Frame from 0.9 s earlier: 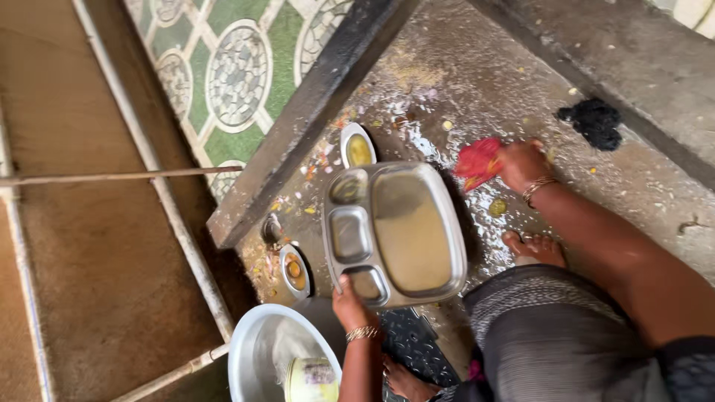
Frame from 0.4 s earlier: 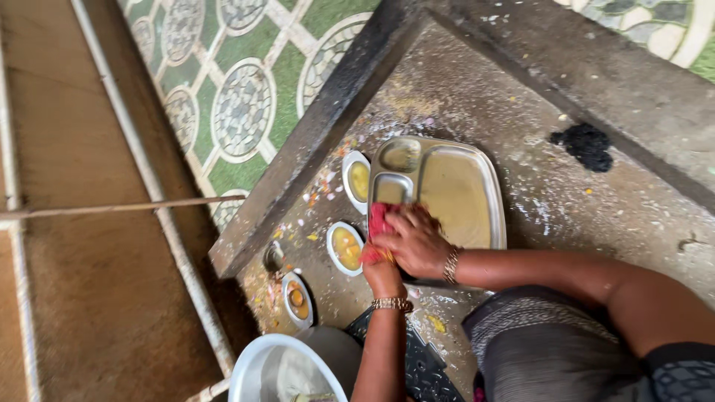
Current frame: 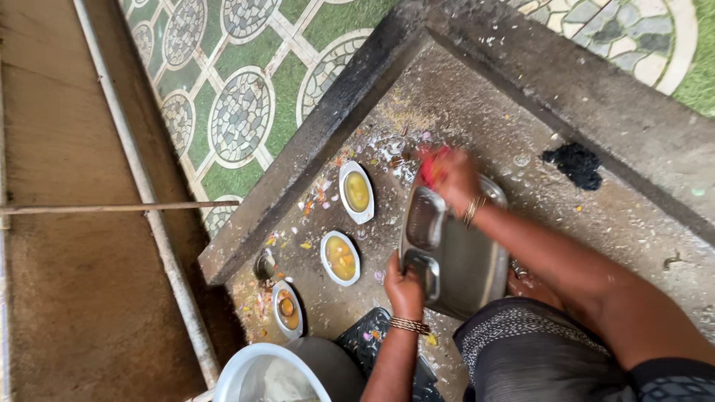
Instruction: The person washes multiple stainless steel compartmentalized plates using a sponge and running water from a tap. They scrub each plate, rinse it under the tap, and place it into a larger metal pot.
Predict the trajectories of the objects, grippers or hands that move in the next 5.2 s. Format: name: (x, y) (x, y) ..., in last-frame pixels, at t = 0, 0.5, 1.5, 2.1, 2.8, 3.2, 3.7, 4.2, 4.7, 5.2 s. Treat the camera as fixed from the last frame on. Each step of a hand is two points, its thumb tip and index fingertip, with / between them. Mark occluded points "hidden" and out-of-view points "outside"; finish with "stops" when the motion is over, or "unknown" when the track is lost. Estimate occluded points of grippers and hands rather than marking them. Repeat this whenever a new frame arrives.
stainless steel compartment plate: (452, 246) (444, 239) (439, 215) (441, 212) (423, 212) (417, 230) (451, 235) (448, 211) (423, 220) (422, 249)
red and orange mesh scrubber: (435, 166) (416, 177) (472, 176) (419, 194) (432, 285) (471, 213) (443, 164) (446, 233) (418, 282) (479, 207)
left hand: (410, 263)/(395, 247) (397, 267)/(388, 249) (394, 240)/(391, 237) (380, 227)/(387, 218) (382, 232)/(379, 223) (375, 255)/(372, 246) (434, 250)/(420, 229) (408, 236)/(408, 228) (384, 248)/(378, 235) (370, 273)/(367, 262)
right hand: (426, 177)/(427, 163) (422, 186)/(419, 170) (464, 191)/(463, 167) (419, 211)/(417, 191) (449, 291)/(429, 287) (462, 217)/(461, 212) (434, 188)/(429, 183) (444, 253)/(444, 234) (434, 293)/(420, 291) (472, 217)/(477, 209)

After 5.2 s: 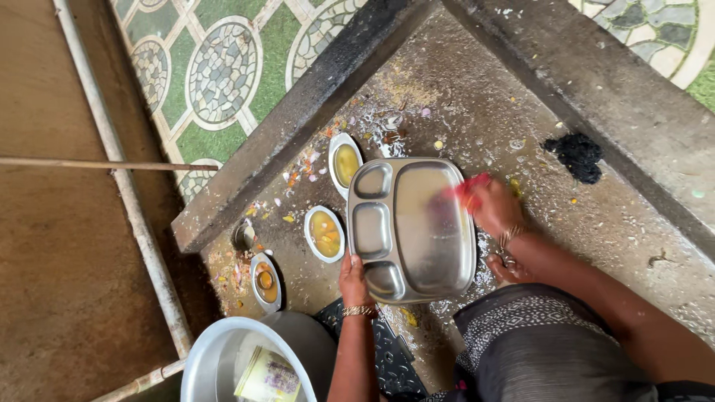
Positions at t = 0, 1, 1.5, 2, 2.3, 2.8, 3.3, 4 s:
stainless steel compartment plate: (410, 230) (394, 161) (402, 168) (426, 207) (417, 203) (415, 201) (413, 205) (401, 190)
red and orange mesh scrubber: (473, 192) (483, 143) (407, 150) (418, 120) (461, 165) (346, 212) (420, 154) (412, 258)
left hand: (355, 251)/(352, 240) (431, 256)/(413, 218) (408, 208)/(406, 186) (412, 240)/(412, 217) (373, 242)/(377, 222) (366, 234)/(369, 214) (367, 236)/(375, 228) (341, 215)/(360, 204)
right hand: (464, 202)/(470, 194) (460, 149)/(463, 131) (396, 184)/(401, 149) (409, 136)/(423, 121) (440, 167)/(450, 148) (351, 238)/(355, 204) (420, 174)/(440, 162) (425, 264)/(410, 253)

